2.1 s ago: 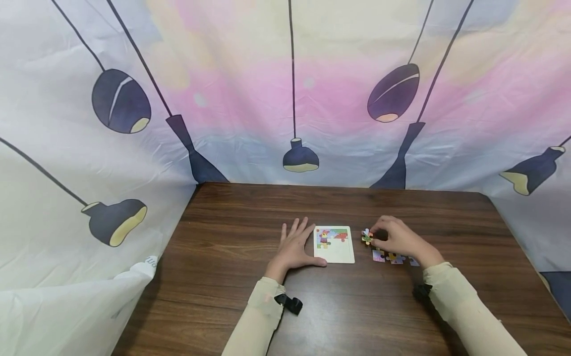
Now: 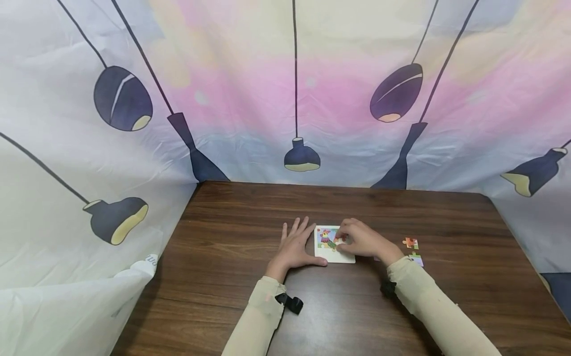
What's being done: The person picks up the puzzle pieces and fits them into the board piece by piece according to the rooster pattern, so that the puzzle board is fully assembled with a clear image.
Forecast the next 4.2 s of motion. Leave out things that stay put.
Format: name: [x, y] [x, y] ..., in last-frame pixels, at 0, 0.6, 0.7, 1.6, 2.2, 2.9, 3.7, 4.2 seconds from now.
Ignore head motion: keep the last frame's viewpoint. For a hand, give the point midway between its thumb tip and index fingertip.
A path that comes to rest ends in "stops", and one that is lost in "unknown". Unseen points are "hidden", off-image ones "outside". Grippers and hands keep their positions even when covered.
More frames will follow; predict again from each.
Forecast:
orange rooster-tail puzzle piece: [410, 243] [410, 243] [410, 243] [410, 243] [411, 243] [409, 241] [400, 238] [376, 236]
right hand: [329, 245] [332, 243] [338, 240] [403, 237] [411, 246] [407, 246] [400, 241] [375, 239]

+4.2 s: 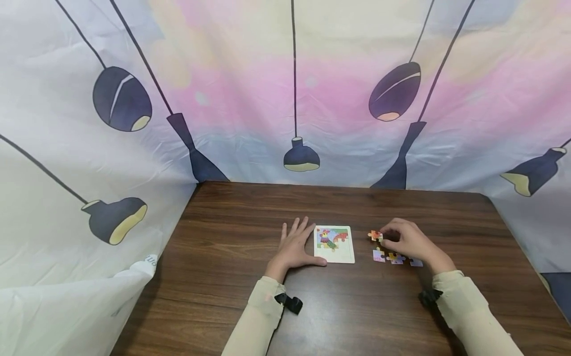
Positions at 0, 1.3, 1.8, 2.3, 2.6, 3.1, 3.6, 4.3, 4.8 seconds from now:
orange rooster-tail puzzle piece: [376, 235] [345, 240] stops
right hand: [375, 239] [341, 242] [340, 245] [335, 246] [334, 244] [343, 241] [372, 250] [377, 257] [376, 258]

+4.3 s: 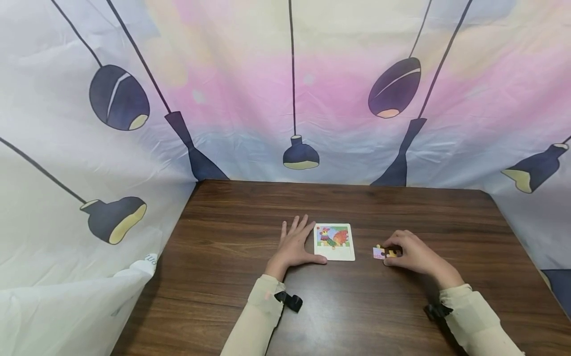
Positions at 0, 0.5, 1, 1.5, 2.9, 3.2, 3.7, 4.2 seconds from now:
pink-lilac corner puzzle piece: [378, 253] [377, 253] [368, 250] [354, 248] [323, 250] stops
right hand: [377, 255] [376, 255] [367, 253] [352, 251] [320, 252] [320, 253] [319, 252] [350, 234]

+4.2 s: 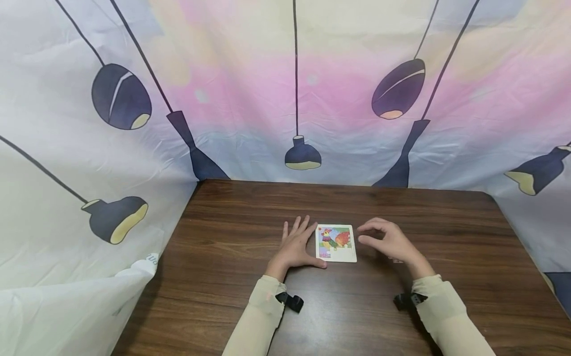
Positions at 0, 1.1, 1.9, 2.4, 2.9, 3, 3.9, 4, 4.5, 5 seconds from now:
yellow and lilac puzzle piece: [397, 259] [397, 259] [398, 257] [398, 257] [387, 250] [383, 249] [349, 250] [346, 250] [337, 252] [335, 253]
right hand: [352, 235] [398, 256] [395, 260] [396, 260] [384, 253] [380, 252] [345, 253] [343, 253] [335, 254] [331, 255]

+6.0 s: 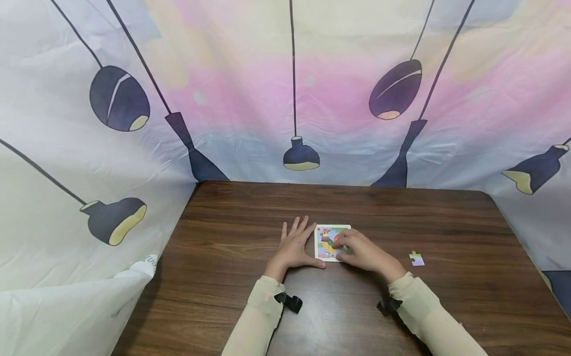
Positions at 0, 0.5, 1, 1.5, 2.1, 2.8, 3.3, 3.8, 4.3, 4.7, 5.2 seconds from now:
green and lilac corner puzzle piece: [417, 259] [417, 259] [417, 259] [417, 259] [417, 259] [416, 260] [414, 256] [403, 255] [376, 252] [356, 252] [348, 253]
right hand: [328, 254] [331, 251] [372, 241] [408, 250] [416, 263] [414, 264] [412, 261] [401, 257] [374, 254] [354, 254] [344, 255]

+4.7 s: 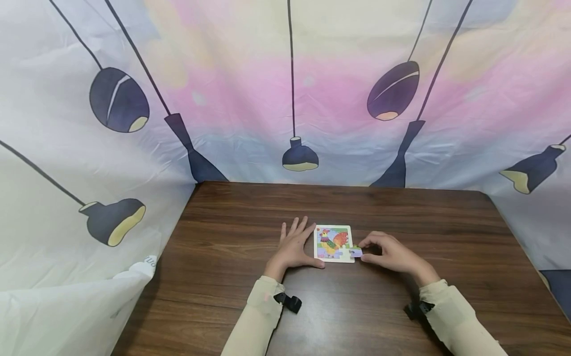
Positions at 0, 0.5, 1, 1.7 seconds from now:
green and lilac corner puzzle piece: [355, 252] [347, 253] stops
right hand: [353, 254] [343, 255] [342, 255] [338, 255]

